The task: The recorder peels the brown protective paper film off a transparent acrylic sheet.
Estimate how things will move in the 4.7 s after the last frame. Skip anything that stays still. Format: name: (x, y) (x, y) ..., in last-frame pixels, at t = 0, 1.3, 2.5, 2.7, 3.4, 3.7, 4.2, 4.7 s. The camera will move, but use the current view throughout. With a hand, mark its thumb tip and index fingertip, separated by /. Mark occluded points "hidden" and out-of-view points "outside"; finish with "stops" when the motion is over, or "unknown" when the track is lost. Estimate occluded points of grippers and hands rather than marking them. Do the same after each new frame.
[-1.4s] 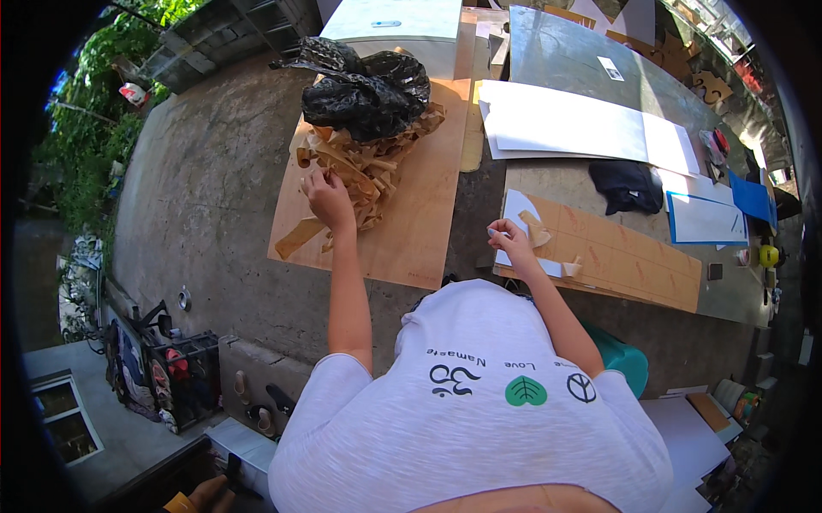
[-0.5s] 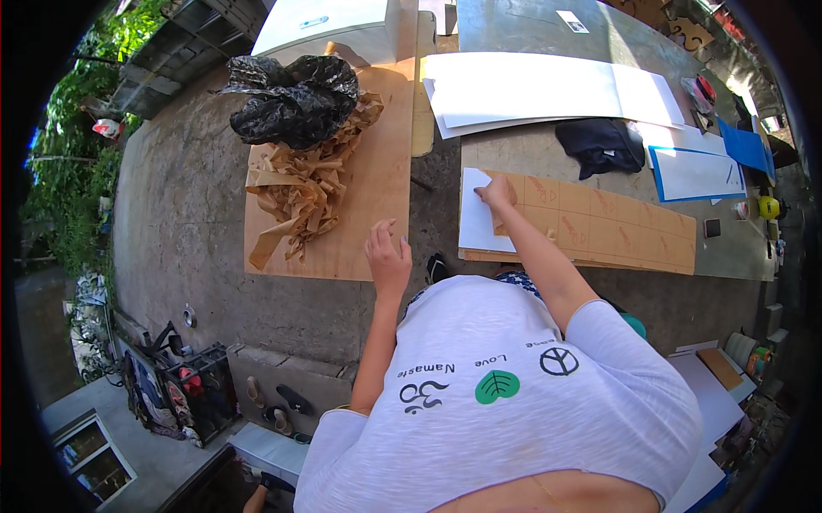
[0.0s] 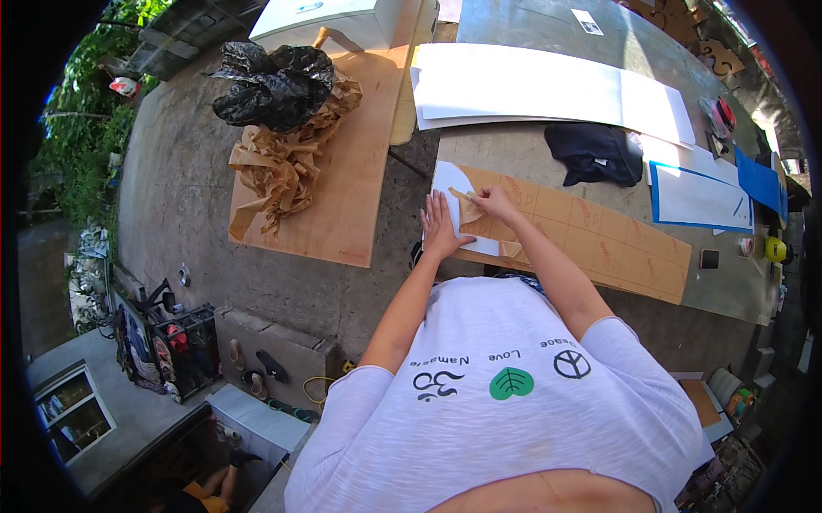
right hand: (473, 198)/(478, 200) (465, 167)/(471, 165) (461, 171)/(462, 167) (465, 171)/(467, 168) (503, 198)/(501, 195) (531, 216)/(529, 214) (585, 231)/(585, 234) (500, 192)/(493, 180)

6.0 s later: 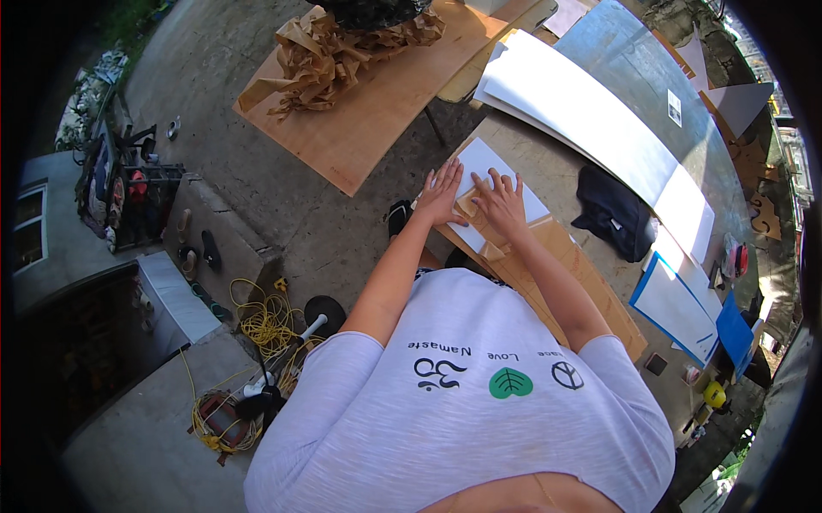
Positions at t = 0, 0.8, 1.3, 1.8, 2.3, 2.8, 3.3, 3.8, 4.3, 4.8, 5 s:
brown protective paper film: (565, 267) (566, 268) (564, 270) (565, 272) (569, 278) (570, 281) (583, 292) (593, 301) (583, 300) stops
long acrylic sheet: (552, 253) (552, 253) (552, 253) (552, 253) (552, 253) (552, 253) (553, 262) (555, 269) (554, 270) (545, 265) (544, 264)
right hand: (477, 200)/(477, 176) (488, 184)/(489, 180) (486, 198)/(492, 182) (480, 199)/(473, 194) (490, 221)/(481, 207) (472, 221)/(463, 210) (535, 280)/(522, 273) (591, 346)/(582, 342) (612, 324)/(613, 319) (484, 258)/(481, 248) (490, 260)/(486, 256)

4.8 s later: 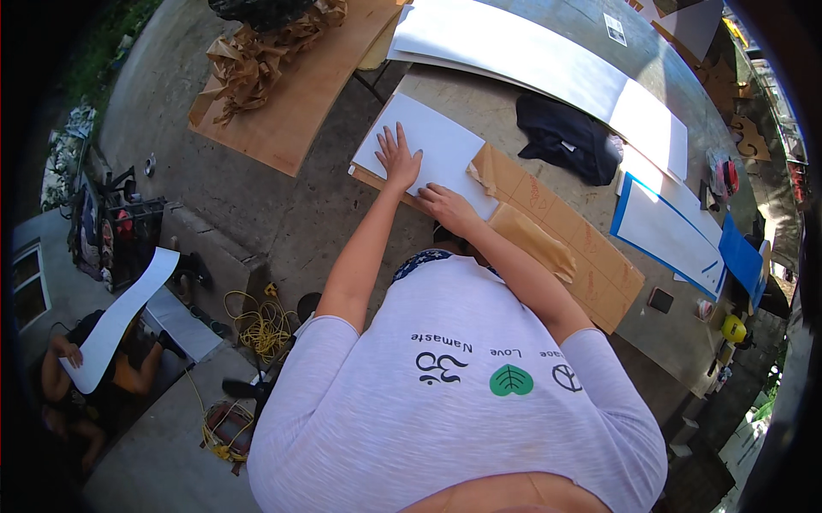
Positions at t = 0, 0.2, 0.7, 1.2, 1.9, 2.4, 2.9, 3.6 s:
brown protective paper film: (546, 228) (549, 230) (546, 222) (552, 235) (572, 233) (543, 232) (565, 247) (574, 261)
long acrylic sheet: (503, 205) (502, 206) (507, 202) (517, 214) (506, 201) (501, 193) (511, 200) (525, 210)
left hand: (424, 151)/(398, 122) (443, 167)/(410, 131) (442, 184)/(408, 133) (435, 185)/(403, 132) (463, 140)/(438, 115) (475, 150)/(428, 117) unknown
right hand: (432, 207)/(425, 197) (438, 208)/(435, 205) (553, 263)/(541, 261) (696, 328)/(694, 328) (482, 167)/(475, 154) (499, 178)/(493, 175) (606, 277)/(601, 268) (635, 289)/(633, 288)

